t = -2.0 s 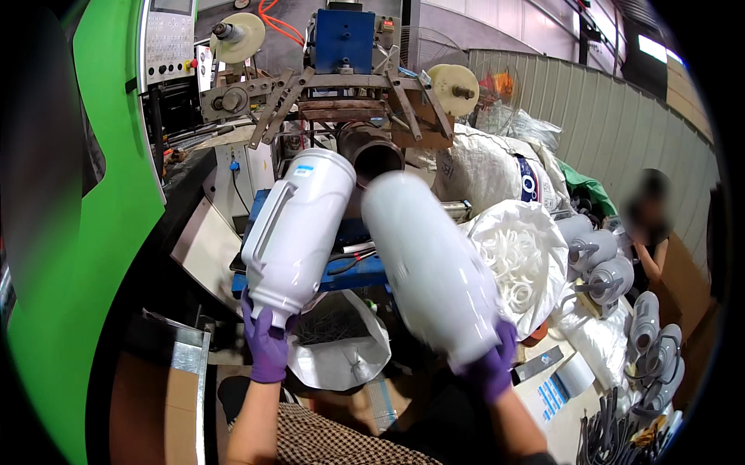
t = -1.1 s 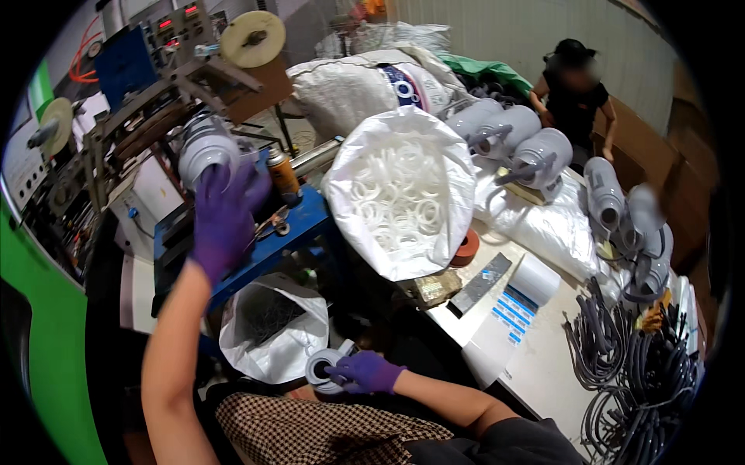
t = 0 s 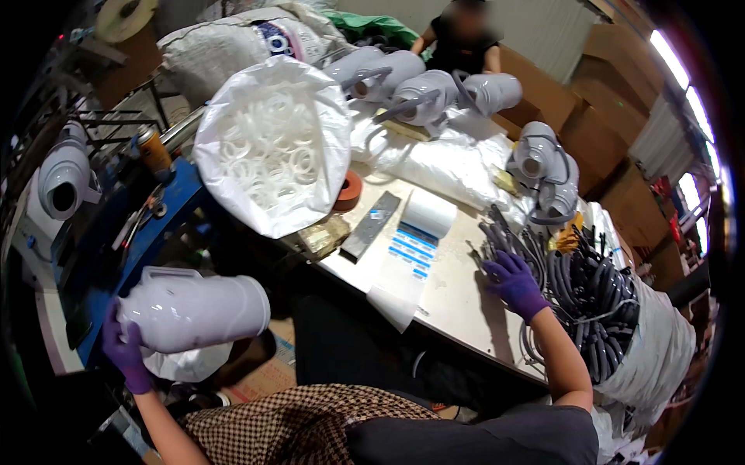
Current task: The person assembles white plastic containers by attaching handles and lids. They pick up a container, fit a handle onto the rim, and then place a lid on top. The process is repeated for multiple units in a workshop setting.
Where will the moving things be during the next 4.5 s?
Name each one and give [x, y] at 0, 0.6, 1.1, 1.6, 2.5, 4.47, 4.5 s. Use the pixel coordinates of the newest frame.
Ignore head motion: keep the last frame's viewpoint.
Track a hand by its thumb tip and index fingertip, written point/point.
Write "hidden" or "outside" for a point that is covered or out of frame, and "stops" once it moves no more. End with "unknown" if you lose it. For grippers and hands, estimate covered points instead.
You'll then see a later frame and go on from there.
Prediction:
white plastic flask container: [192, 312] [253, 354] [240, 357] [245, 370] [228, 367] [480, 74] [484, 82]
grey curved plastic handle: hidden [503, 166] [146, 242] [196, 236] [122, 274] hidden hidden
left hand: [130, 321]/[127, 325] [177, 293]/[187, 283] [150, 305]/[168, 313] [196, 307]/[189, 309] [138, 307]/[159, 288] [171, 312]/[179, 301] [170, 315]/[178, 305]
right hand: [501, 282]/[494, 280] [527, 186]/[526, 172] [207, 237]/[192, 239] [218, 240]/[189, 251] [163, 317]/[141, 283] [461, 149]/[467, 139] [456, 147]/[468, 138]

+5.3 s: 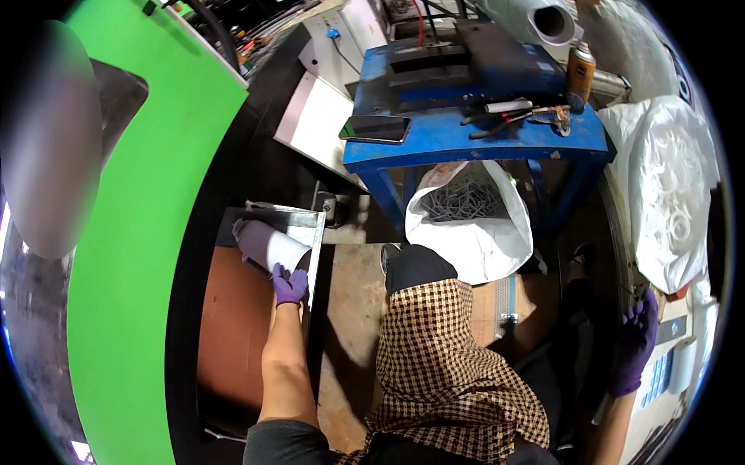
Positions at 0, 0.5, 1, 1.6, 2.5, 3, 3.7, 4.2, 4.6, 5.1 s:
white plastic flask container: [272, 246] [253, 281] [397, 282] [545, 301] [501, 242] [482, 221] [518, 243] [524, 245] [527, 267] [503, 245]
white plastic ring: hidden hidden hidden hidden hidden hidden hidden [667, 242] [585, 291] [542, 287]
left hand: [275, 262]/[287, 263] [218, 276]/[221, 268] [212, 378]/[221, 380] [527, 343]/[536, 259] [518, 302]/[532, 277] [469, 227]/[443, 181] [515, 263]/[508, 220] [527, 269]/[520, 222] [536, 291]/[541, 245] [542, 294]/[558, 264]
right hand: [647, 310]/[647, 288] [625, 302]/[616, 290] [580, 312]/[548, 247] [524, 332]/[552, 277] [495, 319]/[506, 293] [612, 321]/[621, 303] [632, 235]/[643, 236] [667, 245]/[669, 219] [575, 309]/[582, 300] [538, 302]/[537, 292]

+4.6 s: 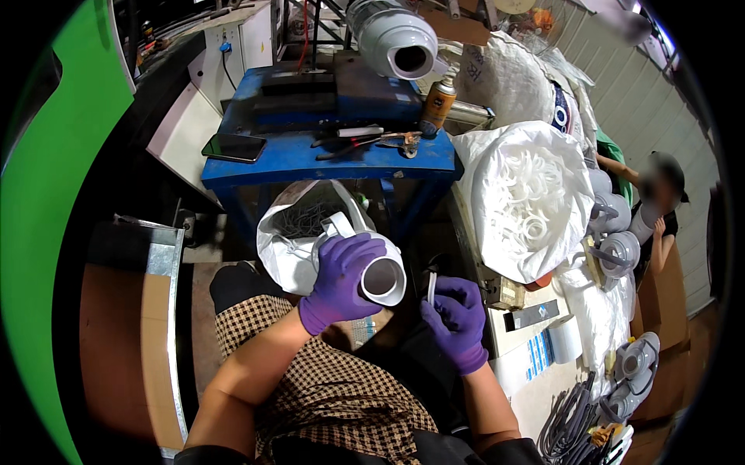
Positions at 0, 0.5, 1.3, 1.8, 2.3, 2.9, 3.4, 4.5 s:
white plastic flask container: [393, 38] [393, 38] [393, 38] [393, 38] [393, 38] [393, 38] [393, 38] [430, 138]
white plastic flask container: [367, 267] [340, 250] [343, 284] [486, 225] [497, 252] [501, 253] [523, 255] [252, 125]
white plastic ring: [432, 288] [391, 289] hidden hidden hidden hidden hidden hidden
small blue sticker: hidden hidden hidden hidden [523, 372] [549, 252] [538, 203] [252, 45]
left hand: [385, 292]/[384, 250] [391, 295]/[402, 266] [387, 290]/[386, 255] [403, 335]/[424, 347] [412, 324]/[430, 334] [415, 325]/[435, 337] [411, 323]/[434, 330] [208, 234]/[197, 188]
right hand: [424, 305]/[430, 296] [388, 302]/[386, 293] [395, 329]/[391, 309] [466, 385]/[472, 373] [519, 377]/[526, 374] [557, 257]/[554, 257] [533, 198]/[548, 195] [446, 240]/[468, 236]

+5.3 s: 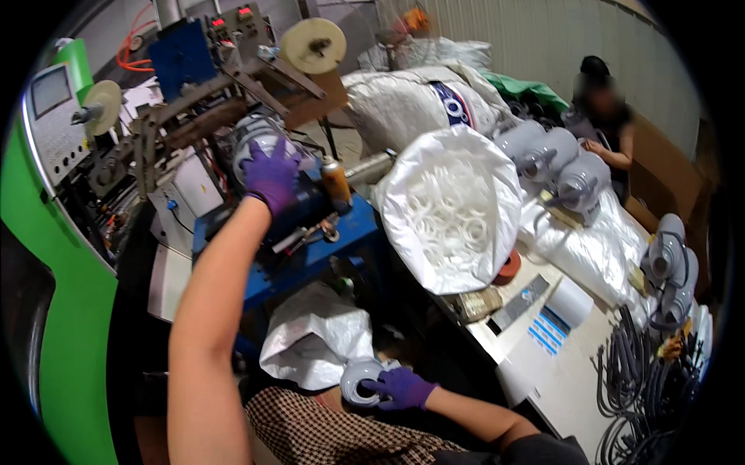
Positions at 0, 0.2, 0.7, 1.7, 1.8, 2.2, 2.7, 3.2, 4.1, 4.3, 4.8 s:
white plastic flask container: [363, 381] [374, 389] [380, 390] [360, 393] [362, 395] [361, 387] [337, 397] [318, 405] [337, 394] stops
white plastic flask container: [263, 149] [249, 173] stops
grey curved plastic handle: hidden hidden hidden [673, 256] [671, 211] [340, 237] [301, 265] [386, 377] [304, 286] [305, 273] [306, 275]
left hand: [291, 190]/[299, 155] [333, 254]/[348, 224] [367, 425]/[397, 413] [332, 310]/[336, 307] [330, 313]/[343, 313] [296, 302]/[334, 291] [290, 321]/[310, 312] [344, 397]/[332, 379] [313, 324]/[326, 317] stops
right hand: [380, 407]/[366, 387] [407, 334]/[407, 316] [447, 289]/[447, 267] [673, 291]/[679, 280] [668, 267]/[668, 261] [396, 295]/[381, 287] [380, 292]/[353, 287] [330, 322]/[312, 318] [352, 332]/[341, 322] [354, 317]/[337, 315] [342, 309]/[333, 315]

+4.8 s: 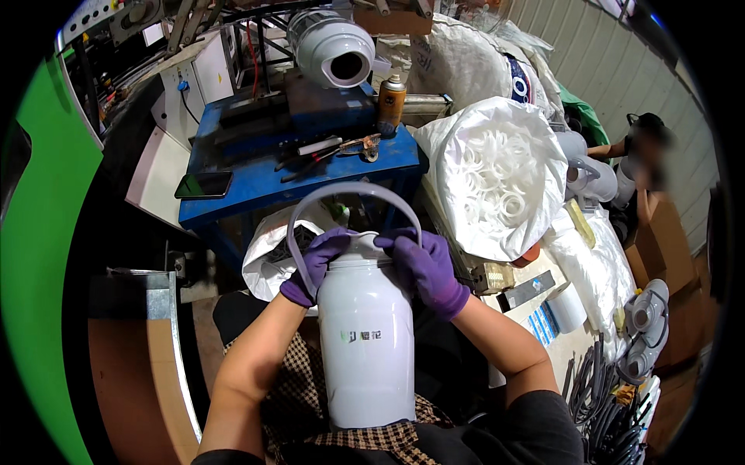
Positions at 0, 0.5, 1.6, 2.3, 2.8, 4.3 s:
white plastic flask container: [367, 335] [375, 331] [664, 258] hidden hidden hidden
white plastic flask container: hidden hidden [157, 330] [157, 330] [145, 335] [318, 301]
left hand: [340, 245]/[356, 240] [345, 234]/[369, 236] [340, 246]/[344, 233] [186, 391]/[189, 393] [148, 378]/[148, 375] [332, 329]/[325, 287]
right hand: [399, 237]/[377, 241] [383, 252]/[384, 238] [612, 278]/[618, 269] [455, 291]/[450, 272] [365, 313]/[364, 321] [352, 365]/[353, 342]

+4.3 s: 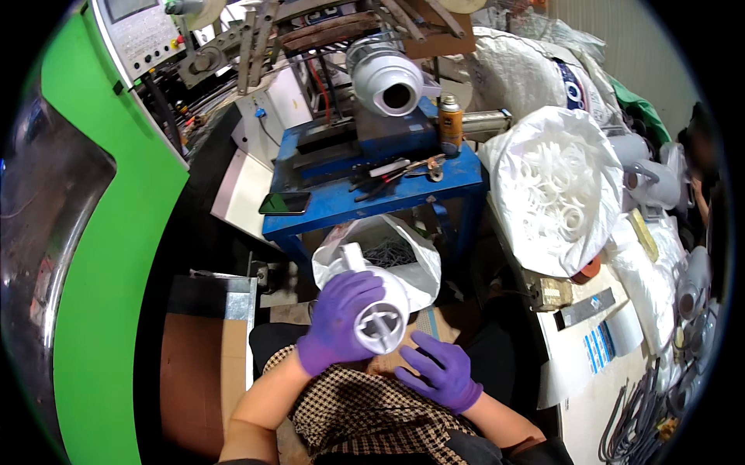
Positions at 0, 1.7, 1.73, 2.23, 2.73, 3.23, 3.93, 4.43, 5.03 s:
white plastic flask container: [375, 305] [391, 275] [388, 276] [400, 284] [395, 285] [394, 291] [394, 290] [381, 289] [477, 305]
white plastic ring: hidden hidden hidden [447, 374] [519, 385] [512, 341] [406, 300] [420, 309] hidden
left hand: [387, 332]/[382, 293] [407, 288]/[389, 258] [407, 288]/[388, 259] [412, 302]/[396, 265] [411, 303]/[394, 265] [409, 308]/[395, 270] [419, 308]/[410, 272] [420, 310]/[419, 284] [407, 407]/[429, 382]
right hand: [403, 368]/[404, 345] [566, 201]/[564, 194] [566, 196]/[566, 191] [441, 371]/[446, 352] [518, 401]/[520, 401] [499, 358]/[505, 350] [414, 317]/[405, 304] [419, 321]/[415, 314] [588, 350]/[596, 341]

